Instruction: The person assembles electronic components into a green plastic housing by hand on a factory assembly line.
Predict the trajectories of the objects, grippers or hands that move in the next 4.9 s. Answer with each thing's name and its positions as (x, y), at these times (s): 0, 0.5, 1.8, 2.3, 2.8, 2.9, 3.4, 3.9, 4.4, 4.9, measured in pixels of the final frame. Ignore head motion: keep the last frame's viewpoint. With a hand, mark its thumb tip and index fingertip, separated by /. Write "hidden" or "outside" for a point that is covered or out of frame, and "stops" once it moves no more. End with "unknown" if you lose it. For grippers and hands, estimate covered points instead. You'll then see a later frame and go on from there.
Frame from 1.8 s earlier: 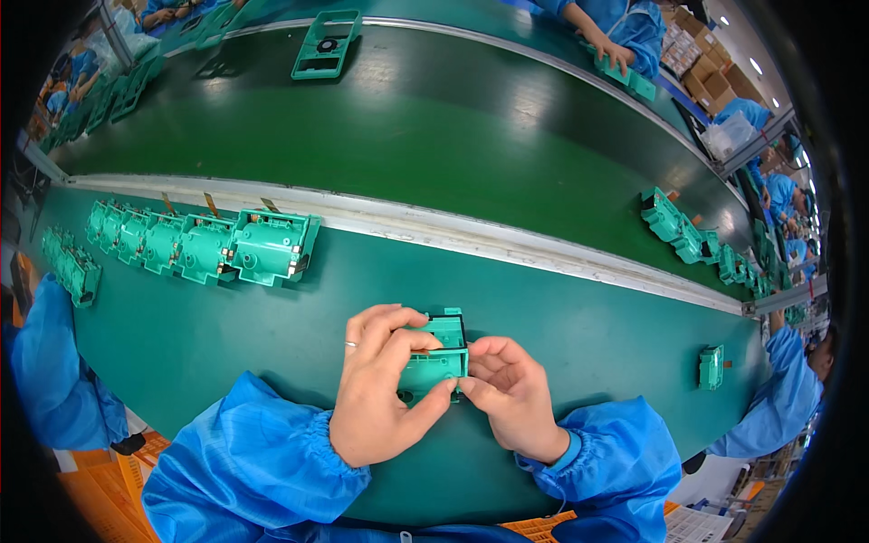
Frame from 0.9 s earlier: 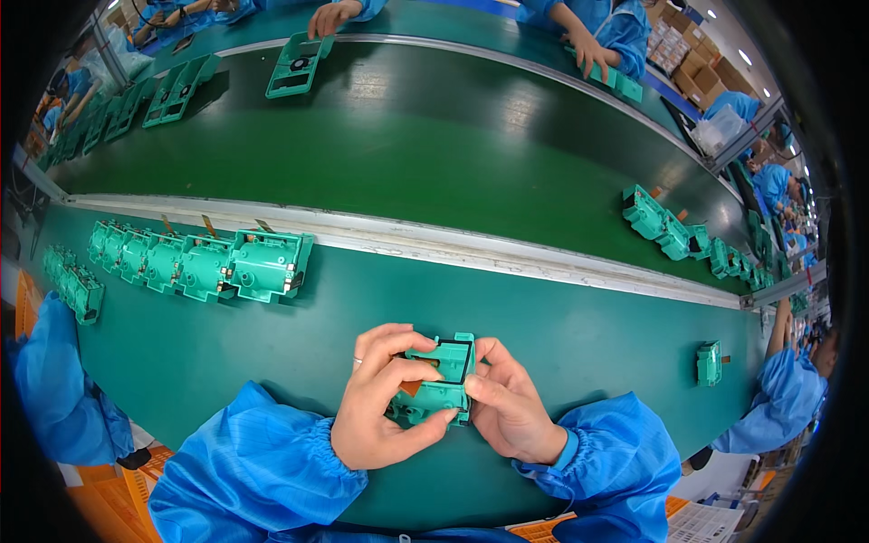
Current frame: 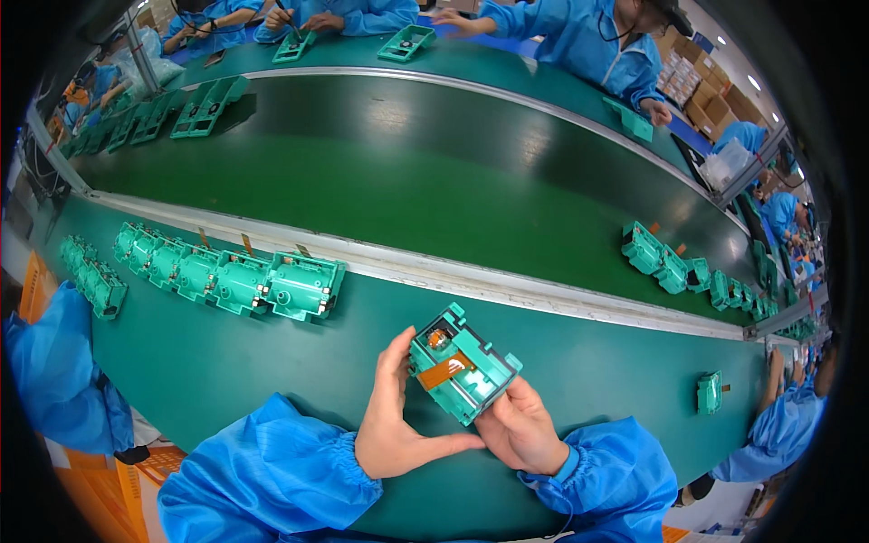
green plastic housing: (462, 364) (450, 380) (155, 328) stops
green plastic housing: (642, 247) (642, 247) (642, 247) (502, 361) (490, 376) (489, 375) (488, 366) (492, 371) (492, 377) (473, 375)
left hand: (474, 440)/(411, 329) (374, 365)/(470, 361) (324, 360)/(322, 326) (465, 401)/(443, 306) (456, 423)/(453, 325) (452, 424)/(447, 323) (439, 404)/(437, 319) (445, 408)/(446, 327) (442, 416)/(449, 330) (484, 432)/(435, 326)
right hand: (502, 400)/(473, 366) (463, 452)/(516, 360) (631, 272)/(663, 224) (505, 390)/(538, 320) (485, 415)/(542, 342) (484, 416)/(542, 335) (525, 406)/(540, 322) (527, 391)/(504, 342) (524, 400)/(512, 358) (490, 413)/(498, 380)

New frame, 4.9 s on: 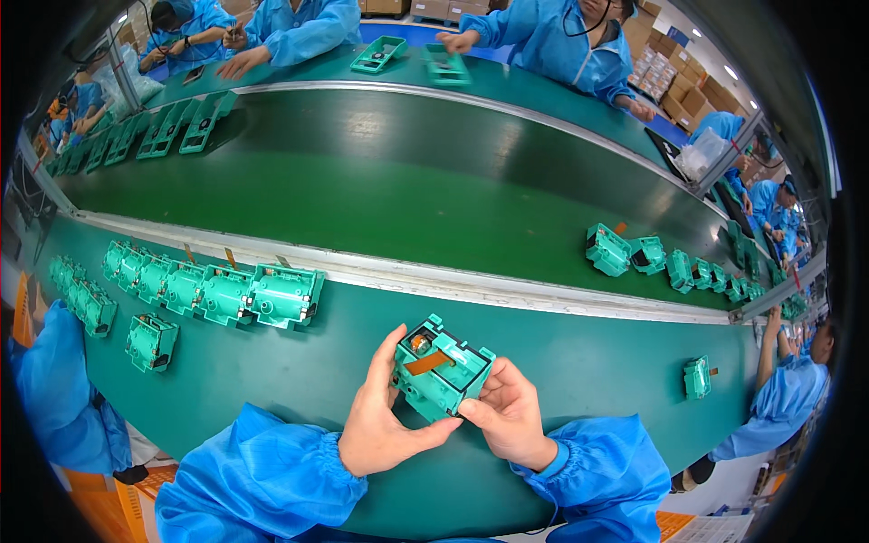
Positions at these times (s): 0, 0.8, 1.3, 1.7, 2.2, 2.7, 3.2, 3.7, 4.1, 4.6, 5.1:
green plastic housing: (440, 369) (425, 394) (354, 407) (183, 367) (162, 353) stops
green plastic housing: (607, 250) (607, 250) (607, 250) (607, 250) (607, 250) (474, 347) (453, 367) (450, 358) (454, 364) (440, 369) (440, 378)
left hand: (458, 425)/(406, 326) (355, 373)/(434, 363) (355, 432)/(340, 357) (211, 385)/(182, 344) (239, 373)/(208, 323) (432, 393)/(414, 313) (421, 395)/(412, 324) (412, 391)/(400, 318) (412, 398)/(403, 321) (454, 430)/(405, 326) (453, 434)/(400, 338)
right hand: (463, 406)/(469, 374) (436, 454)/(485, 357) (447, 443)/(483, 353) (452, 431)/(471, 364) (590, 276)/(619, 229) (478, 378)/(522, 306) (455, 409)/(489, 337) (500, 372)/(493, 345) (497, 379)/(498, 363) (460, 409)/(473, 340) (467, 410)/(465, 382)

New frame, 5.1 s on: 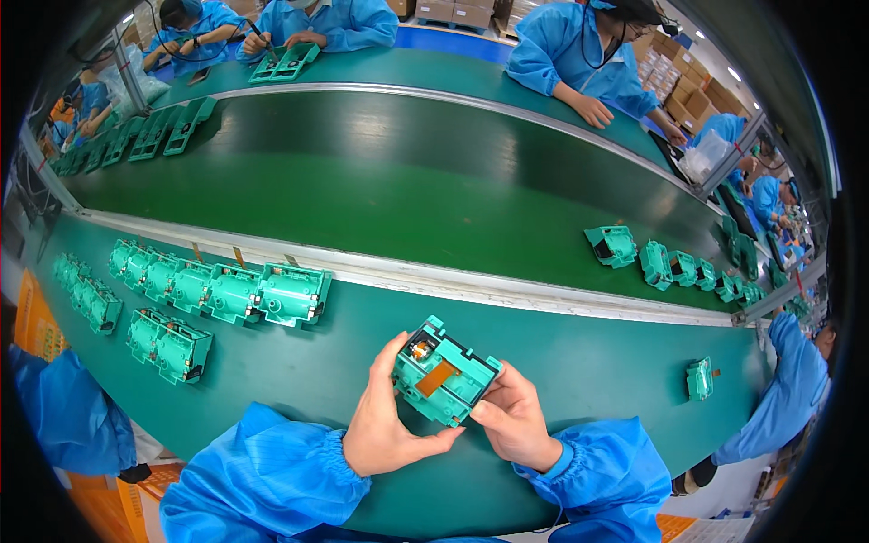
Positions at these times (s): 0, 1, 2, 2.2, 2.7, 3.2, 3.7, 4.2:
green plastic housing: (445, 372) (396, 383) (203, 349) stops
green plastic housing: (611, 246) (611, 246) (594, 237) (513, 280) (447, 361) (449, 346) (462, 351) (471, 360)
left hand: (458, 430)/(406, 334) (354, 406)/(389, 350) (338, 387)/(326, 336) (445, 390)/(431, 323) (403, 364)/(392, 293) (415, 383)/(412, 305) (420, 386)/(421, 310) (426, 400)/(429, 319)
right hand: (471, 406)/(470, 378) (445, 435)/(482, 356) (580, 253)/(622, 222) (503, 314)/(558, 251) (501, 360)/(489, 315) (503, 361)/(493, 314) (501, 365)/(489, 315) (511, 363)/(486, 333)

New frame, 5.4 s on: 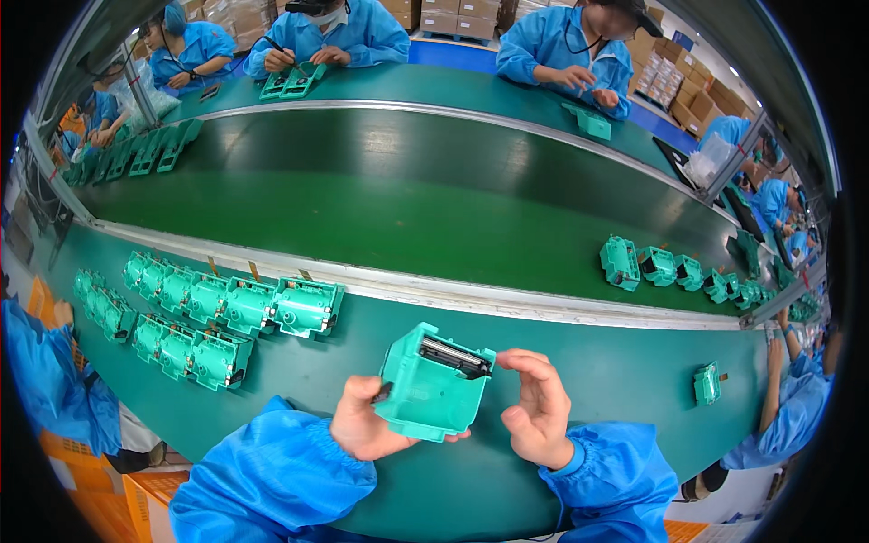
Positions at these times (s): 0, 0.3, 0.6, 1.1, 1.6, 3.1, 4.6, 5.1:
green plastic housing: (434, 383) (325, 394) (282, 376) (272, 377) stops
green plastic housing: (621, 262) (621, 262) (621, 262) (621, 262) (614, 263) (475, 378) (459, 383) (472, 385)
left hand: (371, 374)/(451, 364) (335, 431)/(303, 369) (299, 395)/(275, 358) unknown
right hand: (490, 418)/(509, 362) (503, 400)/(504, 382) (501, 387)/(501, 377) (624, 279)/(629, 272) (589, 278)/(640, 257) (496, 410)/(505, 348) (480, 422)/(481, 377) (491, 417)/(485, 395)

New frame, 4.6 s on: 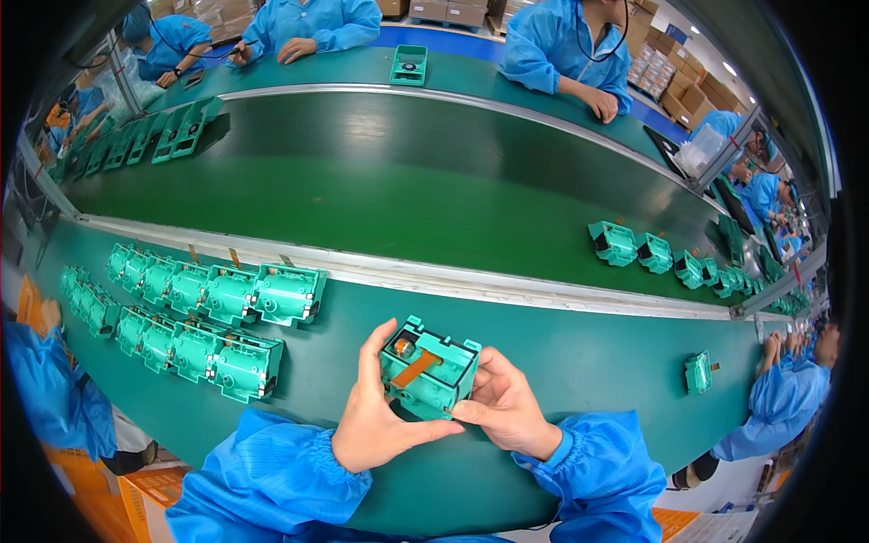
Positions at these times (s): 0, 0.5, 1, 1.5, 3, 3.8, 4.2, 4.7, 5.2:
green plastic housing: (430, 369) (446, 371) (425, 363) (369, 394) (271, 362) stops
green plastic housing: (612, 243) (612, 243) (612, 243) (612, 243) (496, 362) (489, 352) (491, 355) (494, 362) (495, 365)
left hand: (457, 427)/(394, 323) (445, 418)/(407, 326) (363, 356)/(440, 346) (377, 435)/(345, 378) (465, 409)/(449, 324) (448, 387)/(428, 318) (447, 387)/(435, 321) (452, 393)/(444, 326) (462, 422)/(448, 336)
right hand: (456, 410)/(456, 363) (468, 404)/(461, 381) (441, 438)/(490, 350) (461, 406)/(489, 356) (488, 391)/(527, 328) (519, 374)/(523, 313) (523, 373)/(500, 331) (532, 358)/(504, 343) (526, 390)/(512, 354)

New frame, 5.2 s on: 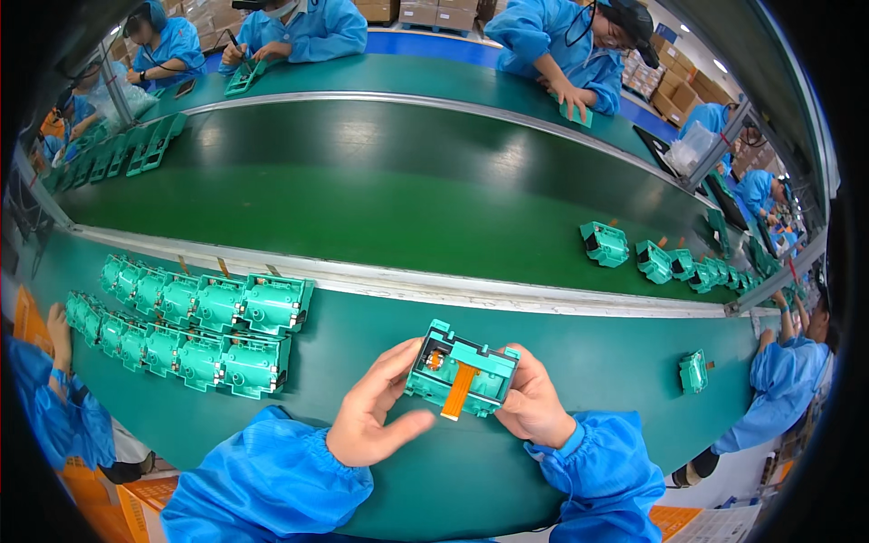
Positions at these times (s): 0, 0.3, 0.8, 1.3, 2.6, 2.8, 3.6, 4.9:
green plastic housing: (113, 334) (113, 334) (113, 334) (113, 334) (113, 334) (113, 334) (82, 328) (50, 327)
green plastic housing: (134, 343) (134, 343) (134, 343) (134, 343) (134, 343) (134, 343) (94, 338) (64, 337)
green plastic housing: (163, 352) (163, 352) (163, 352) (163, 352) (163, 352) (163, 352) (122, 346) (82, 344)
green plastic housing: (204, 360) (204, 360) (204, 360) (204, 360) (204, 360) (204, 360) (157, 365) (106, 358)
green plastic housing: (257, 364) (257, 364) (257, 364) (257, 364) (257, 364) (257, 364) (198, 383) (139, 372)
green plastic housing: (462, 371) (434, 370) (420, 390) (367, 392) (296, 412) (296, 412) (237, 413) (182, 397)
green plastic housing: (277, 304) (277, 304) (277, 304) (277, 304) (277, 304) (277, 304) (277, 304) (265, 326)
green plastic housing: (94, 324) (94, 324) (94, 324) (94, 324) (94, 324) (94, 324) (70, 320) (39, 321)
green plastic housing: (82, 314) (82, 314) (82, 314) (82, 314) (82, 314) (82, 314) (61, 311) (31, 314)
green plastic housing: (73, 304) (73, 304) (73, 304) (73, 304) (73, 304) (73, 304) (53, 305) (25, 309)
left hand: (435, 427)/(418, 342) (449, 428)/(394, 328) (352, 371)/(443, 362) (393, 421)/(354, 365) (253, 405)/(200, 360) (163, 354)/(136, 328) (136, 360)/(117, 337) (300, 398)/(291, 378)
right hand: (499, 395)/(486, 359) (461, 422)/(459, 378) (442, 448)/(479, 362) (460, 410)/(481, 350) (431, 435)/(428, 394) (362, 468)/(332, 425) (272, 447)/(242, 411) (301, 358)/(296, 297)

